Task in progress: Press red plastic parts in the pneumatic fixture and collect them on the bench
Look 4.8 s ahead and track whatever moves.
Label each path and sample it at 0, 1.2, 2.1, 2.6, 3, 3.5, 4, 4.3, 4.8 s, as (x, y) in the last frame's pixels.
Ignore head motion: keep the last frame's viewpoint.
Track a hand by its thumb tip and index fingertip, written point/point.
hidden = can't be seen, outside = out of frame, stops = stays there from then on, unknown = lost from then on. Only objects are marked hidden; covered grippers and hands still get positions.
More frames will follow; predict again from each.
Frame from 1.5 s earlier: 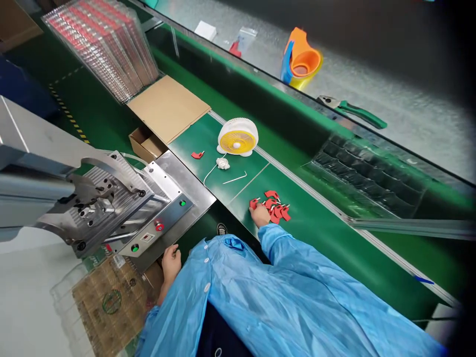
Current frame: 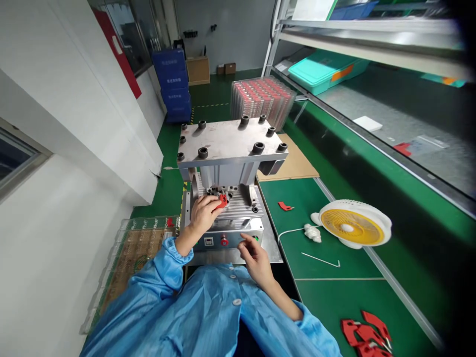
left hand: (222, 208)/(223, 204) (222, 202)/(220, 198) (194, 244)/(186, 235) (178, 230)/(172, 224) (212, 211)/(215, 206) (215, 208)/(219, 204) (215, 209)/(219, 204) (221, 208)/(222, 201) (223, 205)/(222, 198)
right hand: (240, 244)/(239, 235) (258, 238)/(255, 233) (257, 241)/(261, 237) (260, 245)/(263, 237) (269, 214)/(271, 206) (260, 210)/(256, 203) stops

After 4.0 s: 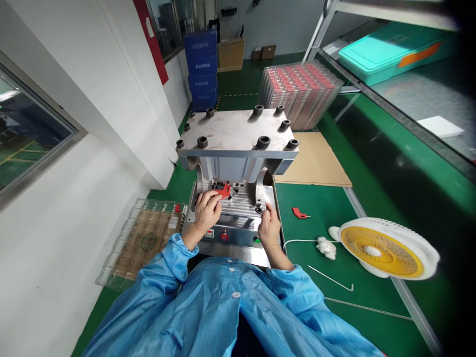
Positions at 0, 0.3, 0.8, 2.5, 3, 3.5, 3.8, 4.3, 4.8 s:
red plastic part: (224, 191) (225, 191) (225, 193) (169, 207) stops
red plastic part: hidden hidden hidden hidden hidden hidden (345, 342) (311, 313) (273, 282)
left hand: (217, 202)/(222, 197) (224, 201)/(226, 194) (227, 199)/(227, 192) (173, 212)/(176, 208) (173, 214)/(176, 215) (174, 225)/(176, 221) (195, 246)/(198, 242) (223, 269)/(224, 264) (271, 293)/(271, 277)

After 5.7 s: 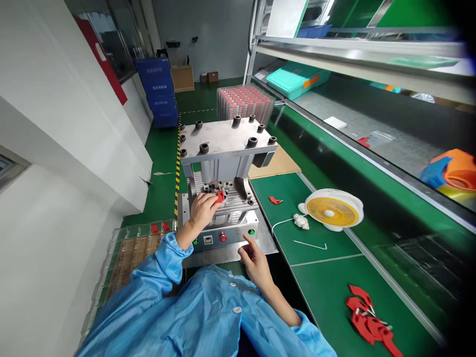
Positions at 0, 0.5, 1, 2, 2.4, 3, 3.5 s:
left hand: (219, 202)/(219, 199) (217, 199)/(217, 196) (213, 201)/(209, 194) (189, 244)/(185, 239) (182, 213)/(182, 209) (222, 201)/(220, 194) (220, 202)/(218, 194)
right hand: (240, 248)/(240, 236) (247, 239)/(247, 229) (261, 235)/(260, 229) (252, 232)/(255, 232) (263, 205)/(261, 200) (253, 203)/(249, 196) (252, 204)/(247, 196)

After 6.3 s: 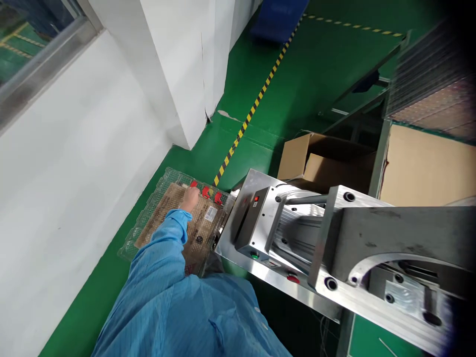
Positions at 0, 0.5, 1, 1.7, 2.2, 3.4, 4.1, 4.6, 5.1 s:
red plastic part: hidden hidden outside outside (435, 336) (445, 312) (445, 312) (445, 312) (419, 286)
left hand: (196, 194)/(200, 194) (217, 215)/(214, 214) (256, 270)/(249, 269) outside (395, 319)/(409, 319) (394, 296)/(404, 284) (246, 245)/(241, 227) (343, 298)/(346, 282) (402, 291)/(407, 282)

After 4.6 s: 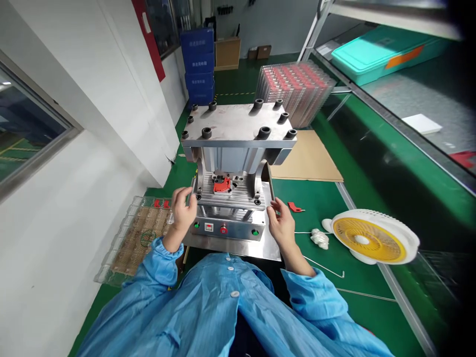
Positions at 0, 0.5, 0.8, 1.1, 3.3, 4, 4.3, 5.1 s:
red plastic part: (222, 184) (226, 184) (226, 183) (224, 184) (150, 209) (147, 203) stops
left hand: (191, 195)/(191, 189) (228, 191)/(227, 186) (228, 191)/(226, 186) (226, 192)/(224, 186) (152, 210)/(156, 209) (153, 211)/(157, 210) (162, 219)/(164, 217) (223, 262)/(220, 264)
right hand: (268, 207)/(273, 198) (251, 203)/(253, 189) stops

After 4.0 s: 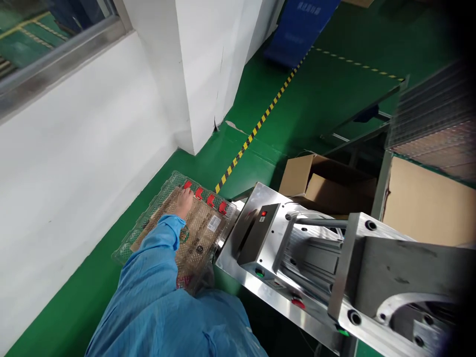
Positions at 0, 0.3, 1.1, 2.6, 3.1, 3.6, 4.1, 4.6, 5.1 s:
red plastic part: hidden hidden outside (400, 308) (392, 297) (387, 287) stops
left hand: (190, 198)/(194, 197) (204, 221)/(207, 220) (275, 332)/(270, 330) outside (440, 349)/(443, 341) (444, 339)/(435, 326) (253, 262)/(252, 246) (248, 257)/(244, 242) (411, 349)/(421, 343)

